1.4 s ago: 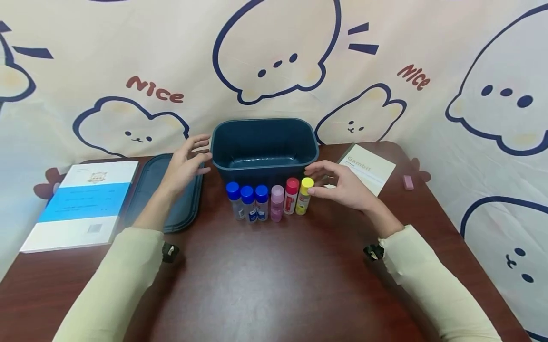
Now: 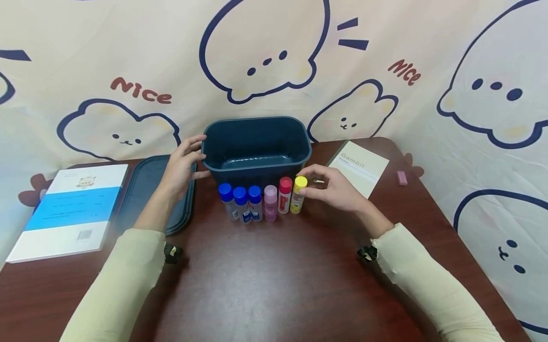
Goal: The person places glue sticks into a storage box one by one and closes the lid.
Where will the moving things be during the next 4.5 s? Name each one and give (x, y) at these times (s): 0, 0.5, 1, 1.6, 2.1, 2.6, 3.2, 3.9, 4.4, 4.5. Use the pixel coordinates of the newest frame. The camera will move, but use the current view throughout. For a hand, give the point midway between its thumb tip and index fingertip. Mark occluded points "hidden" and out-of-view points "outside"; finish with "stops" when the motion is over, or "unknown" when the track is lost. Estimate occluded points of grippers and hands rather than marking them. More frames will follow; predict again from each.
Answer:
yellow-capped glue stick: (298, 195) (305, 190) (311, 174) (322, 159) (321, 152) (310, 147) (308, 142) (299, 139) (292, 139) (290, 139)
right hand: (293, 183) (301, 176) (313, 160) (333, 144) (336, 135) (327, 131) (320, 126) (303, 121) (294, 120) (291, 120)

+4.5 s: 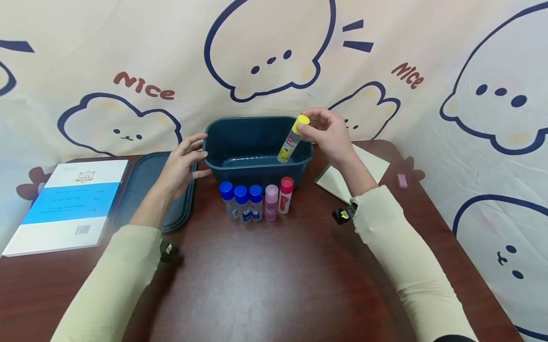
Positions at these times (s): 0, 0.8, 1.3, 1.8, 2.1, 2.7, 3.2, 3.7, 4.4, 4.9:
yellow-capped glue stick: (293, 139) (283, 139) (279, 137) (276, 137) (275, 137) (273, 140) stops
right hand: (294, 120) (281, 121) (275, 119) (271, 118) (269, 119) (265, 125) (265, 128) (265, 130) (266, 126) (268, 122)

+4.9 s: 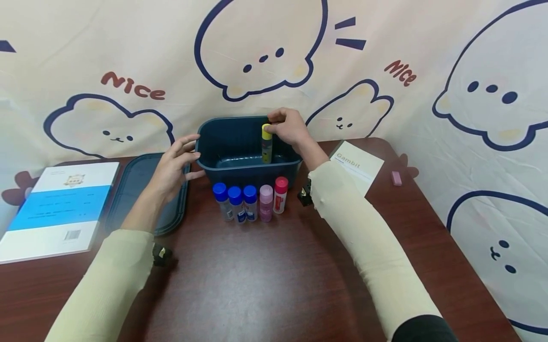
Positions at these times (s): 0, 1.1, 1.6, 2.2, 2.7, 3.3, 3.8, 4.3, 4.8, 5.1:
right hand: (261, 121) (264, 119) (266, 127) (272, 139) (275, 156) (275, 174) (273, 184) (273, 184) (276, 180) (278, 174)

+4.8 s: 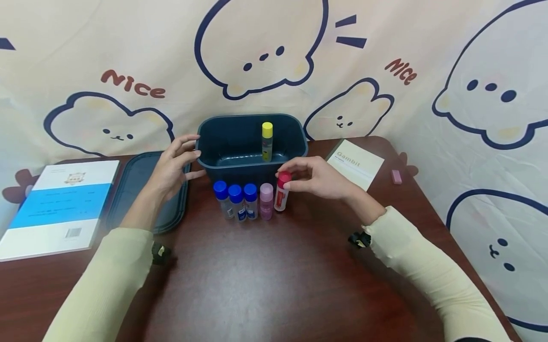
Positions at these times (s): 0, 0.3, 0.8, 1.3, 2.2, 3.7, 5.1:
red-capped glue stick: (283, 191) (284, 188) (286, 173) (282, 164) (280, 148) (278, 138) (270, 141)
right hand: (276, 179) (278, 172) (285, 158) (288, 148) (294, 133) (274, 120) (262, 126)

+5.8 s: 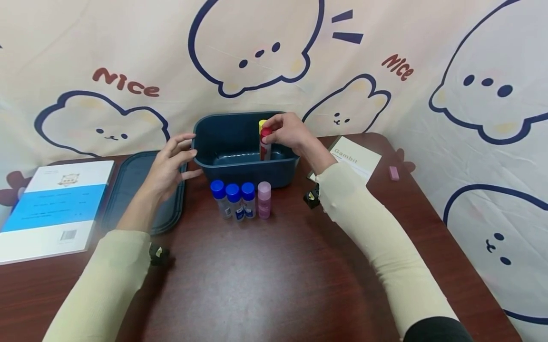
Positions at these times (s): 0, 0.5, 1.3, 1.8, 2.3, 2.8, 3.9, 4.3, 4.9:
right hand: (258, 133) (257, 136) (260, 127) (260, 127) (260, 136) (264, 148) (256, 187) (258, 188) (264, 179)

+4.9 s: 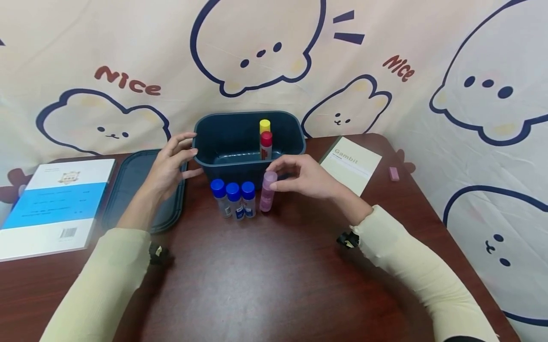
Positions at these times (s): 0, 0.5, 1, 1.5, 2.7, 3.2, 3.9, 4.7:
pink glue stick: (268, 192) (274, 171) (267, 156) (265, 144) (275, 140) (275, 143) (271, 148) (267, 151)
right hand: (264, 178) (273, 154) (274, 139) (279, 128) (275, 126) (271, 132) (265, 139) (261, 149)

